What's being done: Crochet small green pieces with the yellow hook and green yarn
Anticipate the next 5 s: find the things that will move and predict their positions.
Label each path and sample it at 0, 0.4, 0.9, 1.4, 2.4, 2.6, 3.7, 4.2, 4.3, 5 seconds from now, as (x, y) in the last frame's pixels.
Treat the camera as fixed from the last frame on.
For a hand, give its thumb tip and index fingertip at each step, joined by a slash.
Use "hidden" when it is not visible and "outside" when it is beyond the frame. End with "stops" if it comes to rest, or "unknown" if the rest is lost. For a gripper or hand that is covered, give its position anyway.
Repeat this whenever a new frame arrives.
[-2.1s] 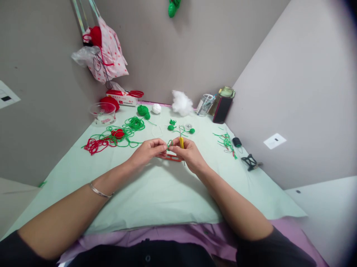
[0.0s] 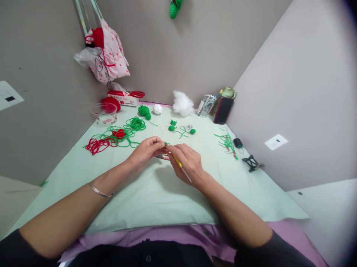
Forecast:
yellow crochet hook: (178, 161) (190, 141) (192, 139) (207, 148) (209, 183) (208, 193) (205, 178) (203, 183) (203, 184) (207, 180)
green crochet piece with trailing yarn: (167, 145) (168, 144) (169, 144) (183, 154) (180, 174) (182, 175) (176, 176) (176, 175) (176, 175) (171, 175)
left hand: (170, 143)/(164, 147) (170, 141)/(165, 146) (171, 143)/(169, 147) (167, 148)/(167, 152) (183, 173)/(181, 157) (183, 172)/(184, 161) (177, 184)/(177, 164) (178, 172)/(177, 157) (178, 172)/(177, 158) (176, 173)/(178, 163)
right hand: (171, 154)/(164, 151) (182, 139)/(175, 143) (180, 140)/(177, 139) (193, 148)/(188, 148) (187, 178)/(181, 173) (191, 179)/(186, 173) (188, 174)/(183, 173) (185, 177)/(179, 174) (184, 177)/(178, 175) (191, 175)/(180, 174)

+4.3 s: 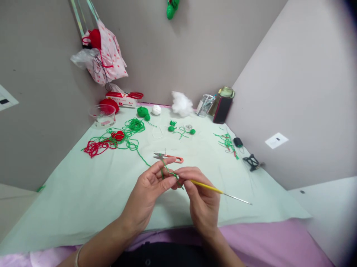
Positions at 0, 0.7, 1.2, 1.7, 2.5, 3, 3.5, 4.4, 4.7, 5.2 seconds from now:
yellow crochet hook: (205, 186) (209, 182) (205, 175) (210, 177) (211, 180) (203, 184) (202, 182) (211, 181) (206, 185) (211, 180)
left hand: (179, 174)/(177, 159) (177, 175)/(179, 164) (179, 178)/(178, 162) (176, 178)/(178, 165) (178, 182)/(181, 171) (183, 183)/(180, 168) (177, 177)/(176, 171) (176, 176)/(177, 166) stops
right hand: (186, 180)/(179, 177) (192, 177)/(182, 176) (190, 175)/(181, 175) (198, 175)/(190, 176) (196, 179)/(189, 178) (187, 180)/(182, 177) (186, 179)/(182, 174) (194, 178)/(188, 176) (191, 179)/(185, 176) (195, 175)/(189, 174)

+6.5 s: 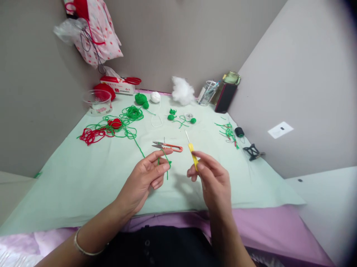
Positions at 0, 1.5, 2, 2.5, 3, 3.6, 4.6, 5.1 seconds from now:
yellow crochet hook: (194, 156) (208, 169) (191, 177) (200, 174) (204, 171) (208, 168) (202, 172) (203, 173)
green crochet piece with trailing yarn: (170, 163) (170, 166) (174, 171) (176, 174) (172, 169) (173, 170) (177, 175) (177, 175)
left hand: (175, 162)/(174, 154) (175, 165)/(173, 164) (180, 168)/(178, 158) (182, 175)/(176, 147) (176, 171)/(176, 153) (179, 168)/(179, 157) (183, 177)/(174, 149) (183, 173)/(171, 145)
right hand: (198, 163)/(196, 150) (216, 165)/(204, 166) (185, 172)/(187, 174) (184, 171)/(182, 167) (192, 168)/(186, 165) (198, 165)/(189, 166) (191, 170)/(183, 170) (191, 170)/(183, 169)

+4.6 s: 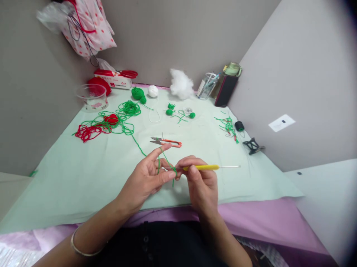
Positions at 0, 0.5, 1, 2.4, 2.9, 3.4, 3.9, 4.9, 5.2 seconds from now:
yellow crochet hook: (201, 168) (202, 169) (209, 163) (206, 165) (194, 195) (206, 169) (213, 169) (215, 171) (187, 203)
green crochet piece with trailing yarn: (175, 171) (175, 171) (171, 167) (174, 167) (176, 166) (176, 167) (174, 163) (176, 168) (175, 168)
left hand: (181, 173)/(172, 144) (181, 169)/(169, 141) (176, 167)/(174, 145) (176, 164)/(178, 150) (177, 163)/(178, 151) (178, 166)/(180, 154) (175, 161)/(174, 151) (176, 163)/(170, 140) (178, 166)/(173, 144)
right hand: (189, 166)/(181, 167) (189, 166)/(181, 166) (200, 158)/(190, 161) (193, 162)/(185, 161) (184, 174)/(175, 168) (190, 164)/(181, 163) (199, 165)/(191, 163) (198, 167)/(186, 166) (178, 179)/(169, 172)

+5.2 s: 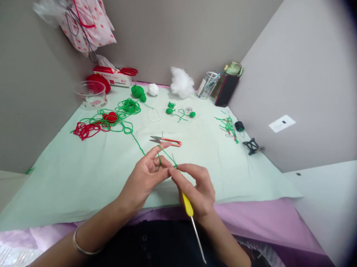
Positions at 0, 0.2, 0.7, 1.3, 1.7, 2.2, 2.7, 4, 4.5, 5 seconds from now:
yellow crochet hook: (187, 202) (218, 173) (219, 165) (207, 194) (206, 179) (207, 167) (211, 162) (219, 167) (208, 170) (213, 168)
left hand: (178, 165)/(173, 143) (177, 162)/(176, 146) (176, 160)/(177, 150) (179, 164)/(178, 148) (181, 163)/(179, 145) (180, 167)/(182, 153) (177, 164)/(180, 155) (174, 162)/(178, 154) (180, 167)/(182, 153) (178, 165)/(179, 151)
right hand: (179, 179)/(169, 171) (198, 167)/(188, 163) (202, 163)/(191, 161) (184, 176)/(175, 168) (186, 168)/(178, 164) (194, 162)/(185, 161) (200, 163)/(189, 163) (203, 163)/(194, 162) (192, 166)/(183, 164) (199, 167)/(188, 165)

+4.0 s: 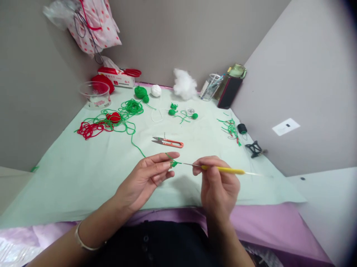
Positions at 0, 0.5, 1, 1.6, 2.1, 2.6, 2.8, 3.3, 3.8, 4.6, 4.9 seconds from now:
yellow crochet hook: (222, 169) (211, 172) (216, 170) (214, 176) (209, 168) (212, 199) (194, 201) (198, 191) (212, 172) (212, 172) (213, 177)
green crochet piece with trailing yarn: (174, 164) (182, 170) (179, 171) (182, 170) (179, 168) (177, 168) (179, 168) (179, 169) stops
left hand: (177, 164)/(181, 155) (182, 168)/(184, 155) (180, 166)/(182, 152) (185, 168)/(186, 155) (180, 163)/(180, 153) (180, 167)/(178, 152) stops
right hand: (206, 165)/(197, 164) (195, 168)/(186, 166) (202, 169)/(191, 167) (195, 170)/(185, 165) (202, 164)/(192, 163) (189, 181)/(179, 172) (185, 178)/(177, 169) (185, 175)/(176, 167) (198, 166)/(188, 164) (200, 168)/(188, 166) (196, 172)/(186, 169)

